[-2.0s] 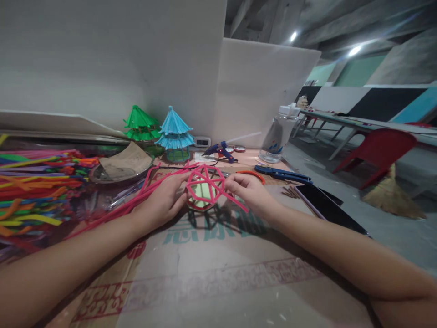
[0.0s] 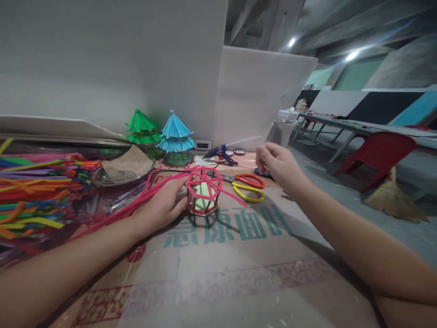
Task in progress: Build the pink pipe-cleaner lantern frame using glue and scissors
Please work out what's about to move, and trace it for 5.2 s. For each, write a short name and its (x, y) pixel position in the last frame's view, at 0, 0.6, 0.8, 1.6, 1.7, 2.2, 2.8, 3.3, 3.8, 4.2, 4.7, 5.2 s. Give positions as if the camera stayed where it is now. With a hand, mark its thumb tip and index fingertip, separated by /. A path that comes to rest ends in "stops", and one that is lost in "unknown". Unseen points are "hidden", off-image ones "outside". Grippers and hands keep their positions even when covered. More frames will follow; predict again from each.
pink pipe-cleaner lantern frame: (203, 193) (203, 192) (205, 193) (206, 197) (206, 197) (206, 197) (203, 198) (200, 197) (197, 200) (190, 194) (185, 189) (187, 189)
short pink pipe-cleaner piece: (234, 198) (235, 195) (236, 194) (239, 197) (239, 196) (239, 196) (233, 209) (228, 203) (222, 209) (215, 188) (209, 171) (211, 173)
left hand: (190, 196)/(195, 185) (191, 196)/(197, 182) (190, 198)/(197, 181) (192, 201)/(197, 184) (192, 201)/(197, 185) (191, 201)/(196, 186) (189, 198)/(196, 186) (189, 193)/(194, 190) (193, 196)/(195, 198) (187, 184)/(193, 185) (180, 176)/(182, 185) (182, 176)/(182, 188)
right hand: (251, 147)/(259, 164) (224, 201)/(220, 182) (226, 201)/(222, 187) (230, 195)/(226, 195) (229, 195)/(226, 195) (228, 195)/(226, 194) (224, 207)/(219, 196) (232, 192)/(221, 187) (227, 195)/(217, 191) (219, 200)/(211, 185) (222, 208)/(224, 220) (266, 299)/(257, 299)

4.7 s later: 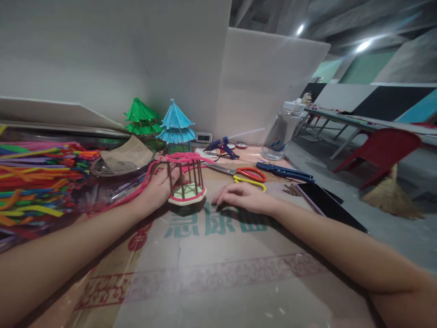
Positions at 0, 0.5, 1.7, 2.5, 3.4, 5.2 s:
pink pipe-cleaner lantern frame: (186, 180) (189, 181) (189, 182) (188, 180) (190, 183) (200, 190)
short pink pipe-cleaner piece: (211, 163) (213, 166) (212, 167) (210, 161) (216, 172) (231, 189)
left hand: (181, 167)/(184, 177) (184, 168)/(184, 179) (190, 172)/(187, 176) (185, 168)/(187, 172) (186, 172)/(185, 178) (194, 192)/(189, 190)
right hand: (225, 201)/(225, 213) (270, 292)/(259, 290) (245, 225)/(232, 200) (209, 221)/(209, 194) (216, 193)/(212, 195) (247, 180)/(238, 167)

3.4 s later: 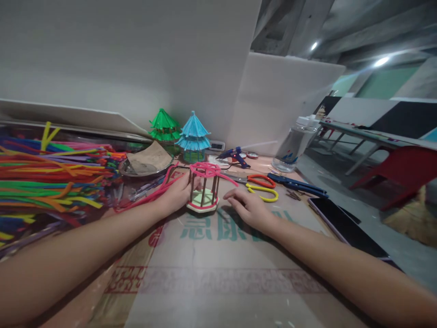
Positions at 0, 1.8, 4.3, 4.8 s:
pink pipe-cleaner lantern frame: (204, 189) (213, 196) hidden (216, 192)
red and yellow scissors: (253, 185) (252, 185) (254, 194) (254, 194)
short pink pipe-cleaner piece: (229, 180) (243, 198) hidden (242, 163)
left hand: (202, 178)/(199, 183) (208, 197)/(203, 195) unknown
right hand: (228, 200)/(224, 202) (257, 190)/(249, 177) (240, 196)/(241, 185) (241, 196)/(243, 188)

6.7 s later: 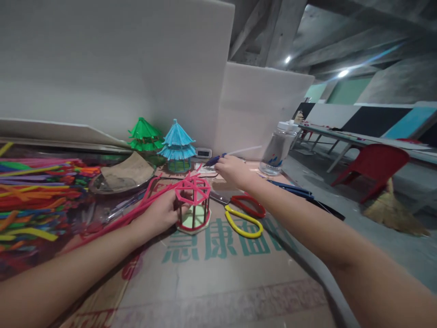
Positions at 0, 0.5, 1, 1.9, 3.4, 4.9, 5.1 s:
pink pipe-cleaner lantern frame: (193, 206) (197, 207) (204, 212) (213, 216) (217, 220) (215, 215) (215, 215)
short pink pipe-cleaner piece: hidden hidden (229, 173) hidden (252, 192) stops
left hand: (193, 205)/(197, 199) (191, 208)/(201, 203) (195, 218)/(203, 202) (201, 238)/(200, 224) (208, 238)/(211, 214) (162, 186)/(159, 189) (151, 189)/(134, 198)
right hand: (217, 173)/(216, 174) (194, 167)/(193, 168) (235, 169)/(235, 171) (257, 196)/(256, 198) (234, 221)/(248, 235) (255, 184)/(260, 189) (252, 182)/(259, 188)

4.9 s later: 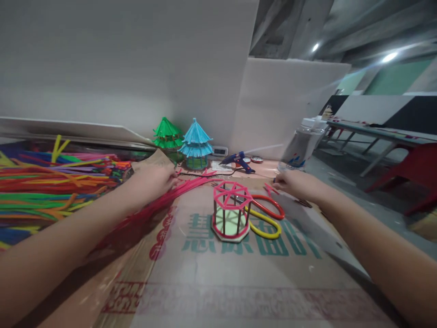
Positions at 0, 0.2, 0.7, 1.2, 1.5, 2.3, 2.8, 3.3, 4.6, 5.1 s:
long pink pipe cleaner: (177, 173) (172, 177) (171, 177) (177, 174) (176, 150) (175, 209) (177, 161) (173, 155) (185, 141) outside
long pink pipe cleaner: hidden hidden hidden hidden (169, 170) (155, 210) (167, 233) stops
left hand: (182, 181)/(179, 184) (172, 183)/(158, 190) (174, 183)/(168, 183) (182, 177)/(178, 181) (182, 151)/(178, 154) (165, 205)/(167, 213) (176, 167)/(175, 173) (176, 160)/(181, 157) (183, 144)/(189, 161) (249, 173)/(240, 158)
right hand: (274, 184)/(278, 190) (271, 181)/(277, 188) (268, 183)/(272, 187) (268, 184)/(272, 188) (268, 181)/(271, 187) (268, 183)/(271, 188) (267, 184)/(271, 189) (267, 183)/(270, 188) (278, 163)/(265, 168) (418, 127)/(397, 144)

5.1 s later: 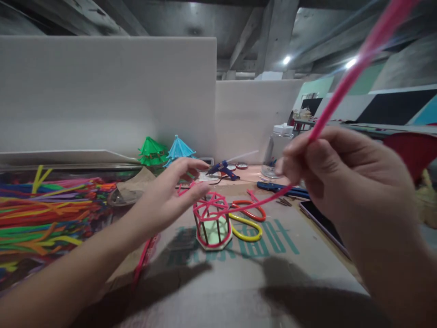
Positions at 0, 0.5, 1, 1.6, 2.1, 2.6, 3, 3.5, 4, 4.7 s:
long pink pipe cleaner: (311, 141) (239, 177) (232, 201) (233, 202) (235, 206) (235, 207) stops
left hand: (212, 183)/(209, 170) (206, 229)/(205, 181) (193, 189)/(195, 188) (200, 201)/(198, 213) (201, 202)/(196, 213) (202, 202)/(197, 213) (202, 202)/(198, 213) (202, 203)/(197, 213) (201, 203)/(197, 213) (197, 193)/(201, 209)
right hand: (298, 143)/(286, 155) (244, 180)/(236, 181) (231, 199)/(233, 204) (228, 203)/(224, 206) (236, 208)/(234, 214) (237, 209)/(234, 217) (235, 212)/(241, 223) (237, 210)/(239, 220) (236, 212)/(236, 221) (238, 209)/(239, 219)

